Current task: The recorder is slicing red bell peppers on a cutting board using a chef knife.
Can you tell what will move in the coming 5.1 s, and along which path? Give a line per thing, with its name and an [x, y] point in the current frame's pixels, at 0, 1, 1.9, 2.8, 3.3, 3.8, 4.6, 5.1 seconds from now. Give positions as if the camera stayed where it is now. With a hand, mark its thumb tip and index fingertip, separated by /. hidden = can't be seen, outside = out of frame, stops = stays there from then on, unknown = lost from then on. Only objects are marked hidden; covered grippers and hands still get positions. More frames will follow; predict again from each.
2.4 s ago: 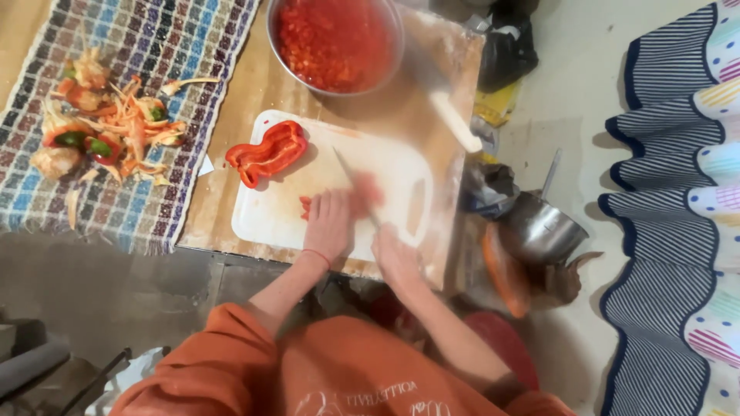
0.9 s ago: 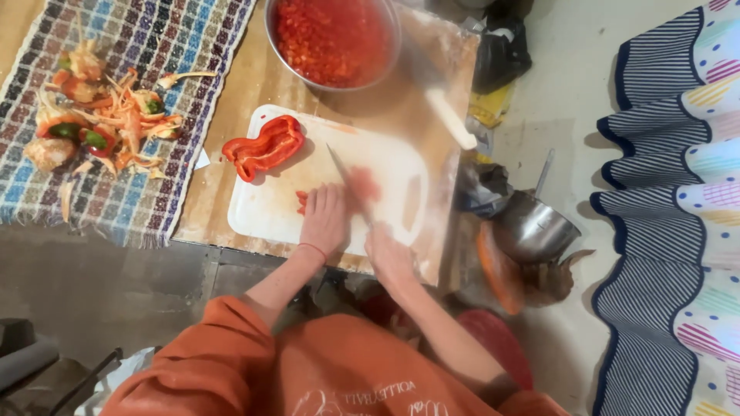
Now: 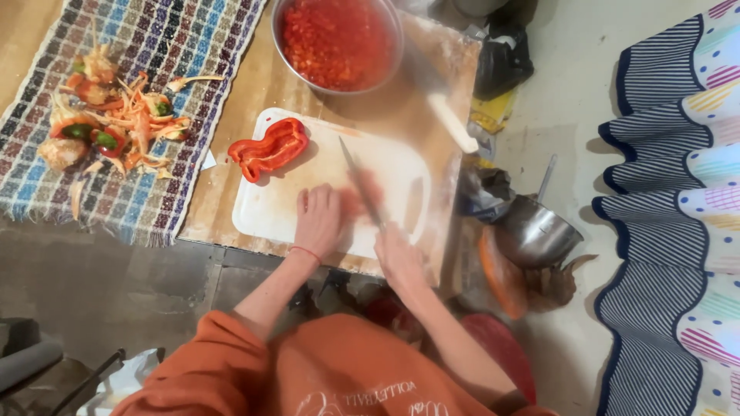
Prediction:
chef knife: [367, 196] [355, 195] [349, 188] [349, 188] [348, 197] [355, 194] [351, 211] [341, 188]
left hand: [347, 213]/[334, 191] [342, 219]/[339, 203] [342, 219]/[340, 207] [342, 218]/[339, 206] [340, 219]/[340, 203] [350, 224]/[336, 198] [342, 228]/[323, 196] [342, 228]/[323, 196]
right hand: [379, 237]/[389, 233] [366, 235]/[374, 231] [361, 225]/[370, 222] [362, 237]/[360, 220] [359, 238]/[366, 226] [366, 235]/[376, 214] [360, 250]/[370, 251] [351, 226]/[360, 223]

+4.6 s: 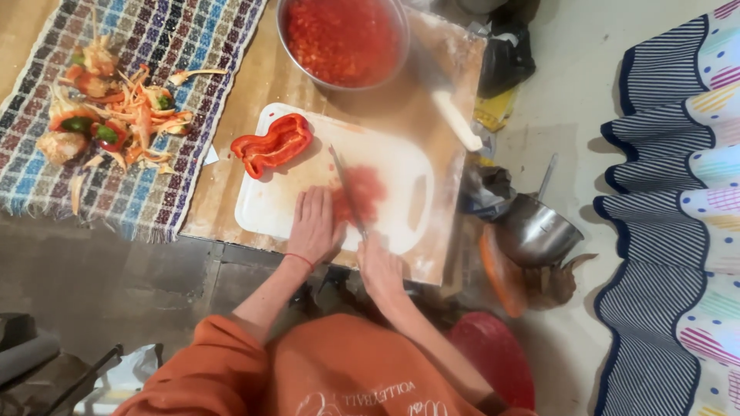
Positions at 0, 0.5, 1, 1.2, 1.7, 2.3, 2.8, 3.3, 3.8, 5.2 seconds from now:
chef knife: [353, 205] [342, 181] [355, 210] [356, 207] [351, 203] [354, 208] [343, 198] [345, 189] [344, 194] [345, 201]
right hand: [361, 244]/[371, 244] [352, 219]/[361, 217] [363, 249]/[372, 249] [361, 247]/[370, 245] [353, 240]/[362, 236] [361, 248]/[371, 247] [355, 236]/[364, 231] [358, 229]/[364, 220] [357, 233]/[367, 224] [356, 240]/[364, 233]

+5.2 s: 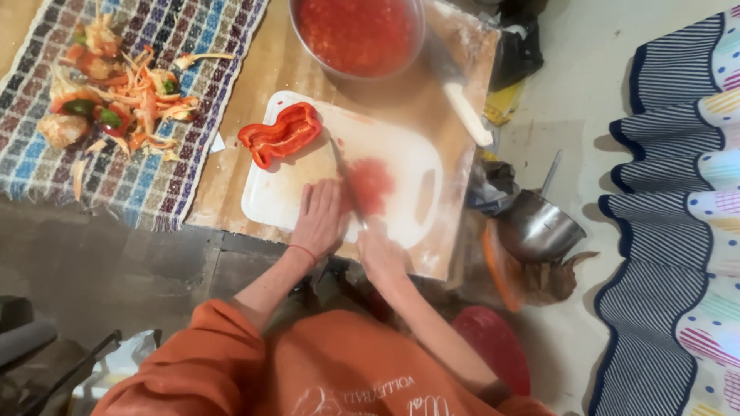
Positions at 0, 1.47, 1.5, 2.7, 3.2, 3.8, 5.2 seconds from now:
chef knife: [351, 194] [343, 181] [343, 181] [351, 204] [349, 201] [351, 202] [346, 211]
bunch of red pepper strips: [345, 196] [342, 199] [342, 199] [338, 213] [338, 212] [339, 212] [333, 212]
left hand: [347, 215]/[333, 181] [345, 216]/[332, 183] [344, 216]/[333, 183] [341, 228]/[334, 191] [338, 225]/[336, 195] [340, 228]/[335, 194] [331, 224]/[329, 195]
right hand: [361, 234]/[370, 227] [352, 223]/[358, 219] [352, 223]/[358, 219] [357, 242]/[367, 237] [353, 244]/[362, 230] [359, 243]/[370, 233] [356, 251]/[364, 229]

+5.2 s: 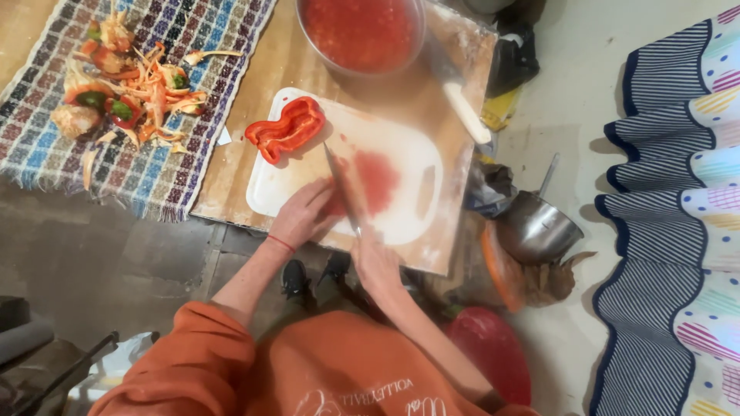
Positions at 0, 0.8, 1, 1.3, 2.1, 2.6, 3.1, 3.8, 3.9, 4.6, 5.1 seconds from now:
right hand: [358, 242]/[366, 221] [353, 231]/[362, 223] [360, 232]/[367, 223] [354, 240]/[365, 215] [350, 238]/[361, 234] [356, 243]/[367, 233] [362, 241]/[368, 220] [354, 239]/[361, 228] [351, 235]/[361, 228] [366, 239]/[375, 223] [360, 243]/[371, 239]

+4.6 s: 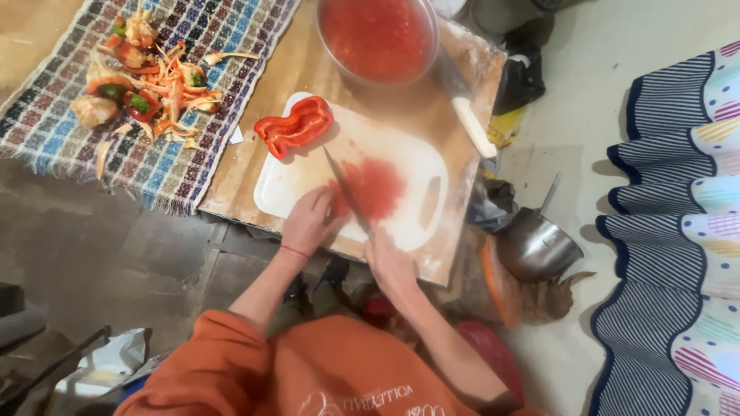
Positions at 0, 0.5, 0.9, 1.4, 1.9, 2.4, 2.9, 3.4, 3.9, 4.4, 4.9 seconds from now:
chef knife: [354, 203] [346, 213] [343, 209] [341, 196] [340, 211] [339, 212] [336, 205] [337, 213] [339, 213] [339, 211] [363, 202]
left hand: [345, 215]/[334, 188] [341, 218]/[331, 195] [338, 217]/[331, 196] [341, 219]/[335, 200] [334, 223]/[325, 210] [331, 221]/[333, 214] [329, 223]/[332, 216] [329, 223]/[332, 216] [333, 222]/[333, 216] [334, 225]/[335, 217] [315, 197]/[317, 190]
right hand: [368, 245]/[377, 231] [362, 250]/[373, 246] [359, 248]/[369, 240] [361, 235]/[370, 231] [361, 249]/[372, 244] [363, 247]/[370, 236] [355, 233]/[365, 232] [363, 249]/[369, 237] [369, 249]/[374, 238] [365, 245]/[371, 236] [382, 236]/[392, 226]

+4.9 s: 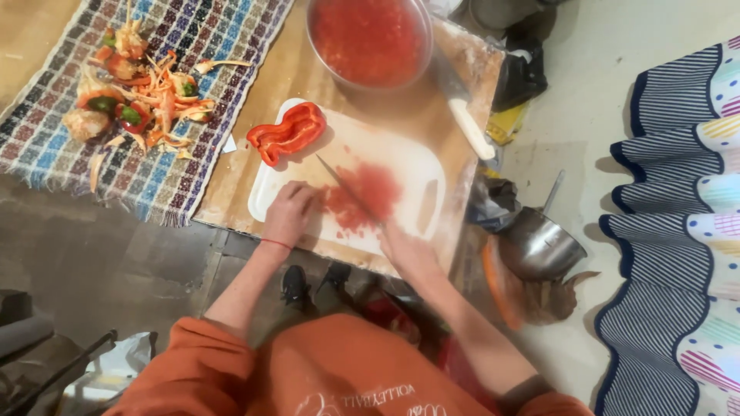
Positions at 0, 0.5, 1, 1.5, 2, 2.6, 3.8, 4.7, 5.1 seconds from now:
chef knife: [362, 205] [373, 215] [370, 230] [370, 223] [382, 201] [366, 222] [381, 203] [417, 220] [416, 208]
pile of diced red pepper: [364, 196] [364, 196] [365, 194] [364, 190] [368, 184] stops
left hand: [314, 201]/[315, 194] [346, 225]/[344, 216] [304, 192]/[300, 187] [300, 192]/[297, 187] [337, 223]/[339, 214] [341, 224]/[341, 216] [386, 235]/[401, 212] [386, 228]/[392, 184] [370, 213]/[362, 160]
right hand: [381, 239]/[392, 228] [393, 247]/[404, 242] [398, 255]/[406, 255] [404, 238]/[412, 235] [412, 221]/[415, 225] [390, 246]/[400, 242] [410, 239]/[423, 228] [437, 249]/[450, 242] [435, 244]/[439, 236]

